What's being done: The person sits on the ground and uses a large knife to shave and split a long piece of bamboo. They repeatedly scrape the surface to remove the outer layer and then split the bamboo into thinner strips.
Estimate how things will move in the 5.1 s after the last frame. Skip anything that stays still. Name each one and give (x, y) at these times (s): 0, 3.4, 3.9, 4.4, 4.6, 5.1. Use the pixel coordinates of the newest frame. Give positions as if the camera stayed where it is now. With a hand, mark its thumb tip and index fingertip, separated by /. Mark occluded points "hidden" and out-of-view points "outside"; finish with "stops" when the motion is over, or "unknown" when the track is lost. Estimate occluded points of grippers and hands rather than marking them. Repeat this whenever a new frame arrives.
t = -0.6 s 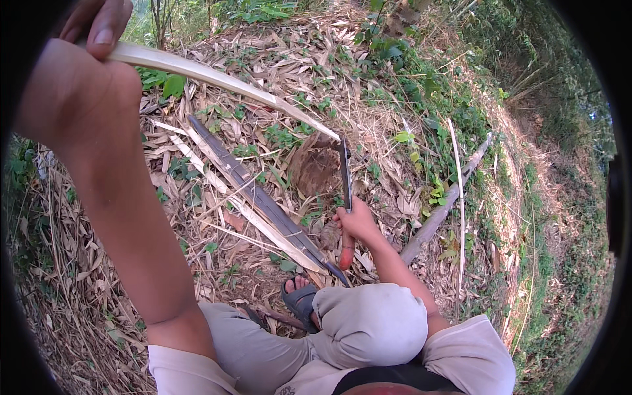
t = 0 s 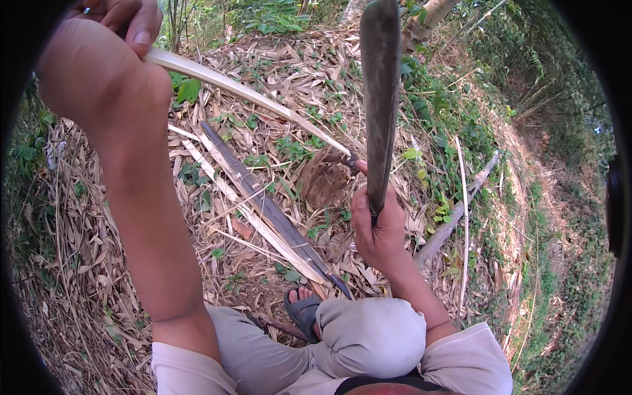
long pale bamboo strip: (168, 61) hidden hidden hidden (63, 114) (158, 128)
machete with reddish handle: (379, 128) (372, 149) (363, 167) (357, 180) (354, 184) (348, 204)
right hand: (358, 199)/(358, 179) (359, 184)/(355, 192) (265, 166)/(271, 173) (295, 173)/(300, 175) (339, 207)/(344, 208) (340, 229)/(347, 227)

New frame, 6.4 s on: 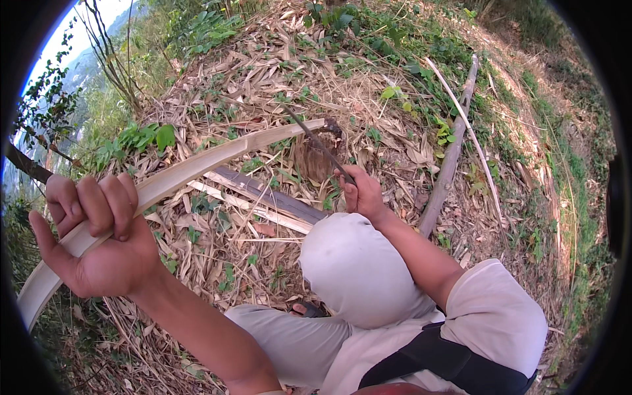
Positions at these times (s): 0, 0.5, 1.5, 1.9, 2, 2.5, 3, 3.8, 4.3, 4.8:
long pale bamboo strip: (153, 190) (151, 192) hidden hidden hidden (88, 175) (164, 189) (134, 204) (139, 194) (153, 182)
machete with reddish handle: (328, 153) (297, 169) hidden hidden hidden hidden (321, 127) (337, 139) (339, 145) (336, 148)
right hand: (342, 178)/(341, 169) (328, 187)/(330, 183) (259, 186)/(259, 184) (223, 218)/(222, 216) (214, 226)/(213, 225) (269, 148)/(267, 149) (338, 150)/(348, 154) (347, 166)/(350, 180) (349, 169)/(354, 184) (347, 171)/(351, 184)

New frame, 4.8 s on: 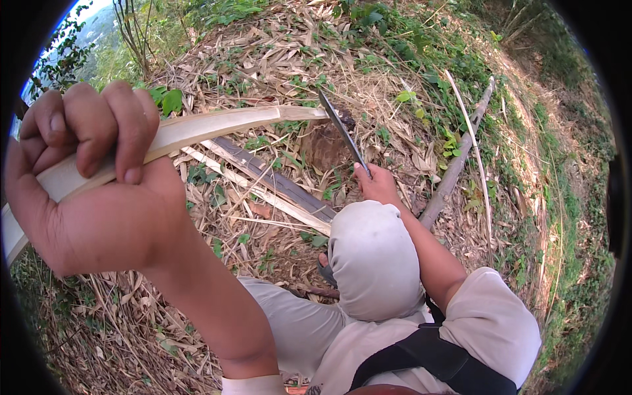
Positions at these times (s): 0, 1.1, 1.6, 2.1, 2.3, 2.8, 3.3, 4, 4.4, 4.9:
long pale bamboo strip: (173, 134) hidden hidden hidden (181, 133) (209, 128) (220, 133) (208, 131) (224, 134) (292, 134)
machete with reddish handle: (349, 140) (333, 136) (331, 139) (329, 139) (329, 141) (327, 140) (329, 143) (328, 127) (326, 135) (395, 163)
right hand: (356, 165)/(357, 178) (340, 165)/(347, 168) (342, 163)/(347, 170) (340, 166)/(349, 169) (338, 169)/(346, 167) (339, 167)/(344, 166) (337, 171)/(344, 166) (341, 169)/(343, 139) (334, 171)/(338, 142) (388, 189)/(396, 180)

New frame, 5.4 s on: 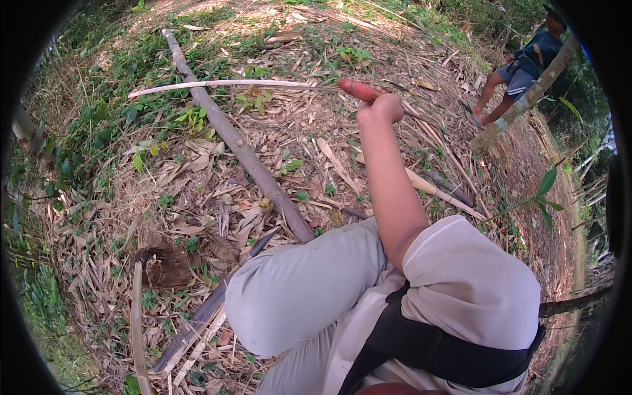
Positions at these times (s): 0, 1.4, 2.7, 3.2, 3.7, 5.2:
long pale bamboo strip: (140, 365) outside outside outside outside outside
machete with reddish handle: (415, 115) (167, 304) (203, 302) (180, 282) (185, 270) (181, 286)
right hand: (391, 94)/(386, 92) (220, 313)/(202, 299) (252, 325)/(235, 309) (216, 293)/(206, 279) (214, 282)/(211, 269) (211, 294)/(210, 279)

